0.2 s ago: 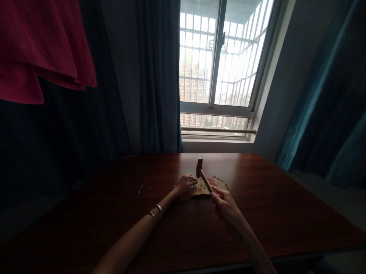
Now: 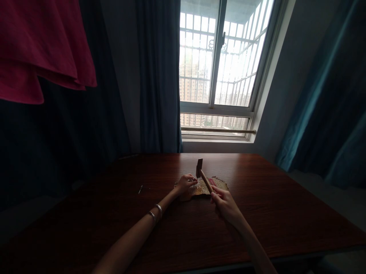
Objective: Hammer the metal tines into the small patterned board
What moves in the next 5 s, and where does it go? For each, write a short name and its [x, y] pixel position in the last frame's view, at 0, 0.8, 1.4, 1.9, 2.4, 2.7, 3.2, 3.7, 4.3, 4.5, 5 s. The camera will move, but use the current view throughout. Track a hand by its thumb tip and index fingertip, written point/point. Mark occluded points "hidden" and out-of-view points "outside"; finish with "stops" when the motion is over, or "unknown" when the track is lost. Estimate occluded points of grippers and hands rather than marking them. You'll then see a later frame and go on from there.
right hand: [211, 192]/[207, 188] [212, 192]/[208, 187] [212, 192]/[208, 186] [213, 188]/[209, 182] [214, 183]/[209, 181] [212, 185]/[208, 182] [213, 186]/[209, 183] [214, 190]/[212, 184] [213, 188]/[211, 181] stops

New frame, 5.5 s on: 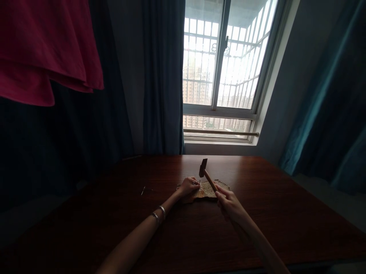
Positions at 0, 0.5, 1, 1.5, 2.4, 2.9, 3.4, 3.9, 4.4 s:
small hammer with wooden handle: [210, 182] [212, 178] [209, 182] [210, 183] [210, 177] [209, 182] [211, 182] [220, 181] [210, 183]
right hand: [215, 190]/[212, 183] [217, 189]/[214, 182] [214, 192]/[211, 184] [214, 192]/[211, 184] [214, 190]/[212, 182] [213, 192]/[211, 185] [215, 192]/[212, 184] [224, 190]/[222, 183] [215, 192]/[212, 184]

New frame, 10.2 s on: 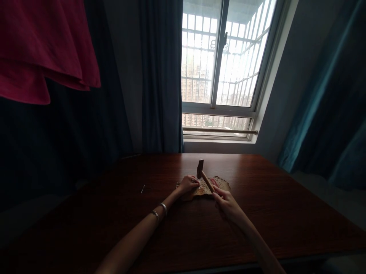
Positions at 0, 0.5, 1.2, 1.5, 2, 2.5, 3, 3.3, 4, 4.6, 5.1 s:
small hammer with wooden handle: [208, 183] [211, 175] [218, 179] [218, 181] [212, 182] [209, 182] [209, 182] [210, 182] [211, 176] [211, 176] [211, 181]
right hand: [212, 191]/[209, 183] [215, 187]/[212, 179] [221, 187]/[218, 181] [222, 190]/[219, 183] [218, 191]/[214, 184] [214, 192]/[211, 184] [215, 192]/[211, 184] [215, 192]/[211, 185] [215, 186]/[211, 179] [216, 186]/[212, 180] [216, 189]/[212, 181]

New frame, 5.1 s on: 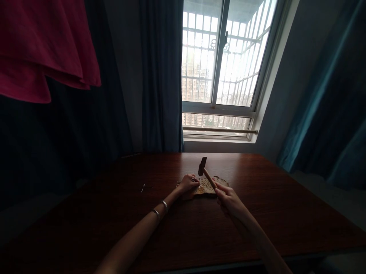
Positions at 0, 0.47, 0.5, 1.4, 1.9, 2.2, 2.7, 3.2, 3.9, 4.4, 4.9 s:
small hammer with wooden handle: [210, 180] [210, 181] [210, 180] [222, 173] [220, 175] [220, 177] [217, 178] [211, 177] [209, 176] stops
right hand: [215, 188]/[211, 181] [215, 190]/[211, 182] [215, 189]/[212, 182] [219, 180]/[222, 171] [218, 181]/[220, 173] [217, 182]/[220, 173] [215, 184]/[218, 175] [214, 183]/[212, 177] [214, 185]/[209, 179] stops

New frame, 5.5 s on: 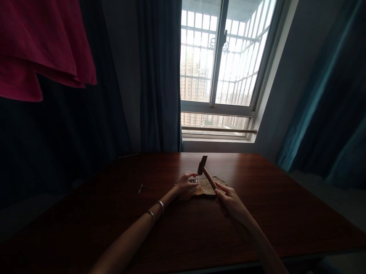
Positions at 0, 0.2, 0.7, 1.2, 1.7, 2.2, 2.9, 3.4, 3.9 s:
small hammer with wooden handle: [210, 180] [212, 180] [213, 180] [207, 180] [198, 182] [202, 180] [196, 182] [195, 184] hidden
left hand: [198, 184]/[199, 176] [195, 185]/[196, 173] [184, 183]/[186, 179] [188, 183]/[188, 182] [189, 182]/[188, 183] [189, 183]/[188, 183] [189, 184]/[189, 184] [188, 184]/[188, 184] [188, 185]/[189, 182]
right hand: [215, 189]/[211, 181] [217, 189]/[212, 181] [219, 190]/[214, 183] [212, 190]/[207, 181] [203, 193]/[198, 184] [207, 191]/[204, 183] [200, 195]/[197, 185] [199, 195]/[197, 186] unknown

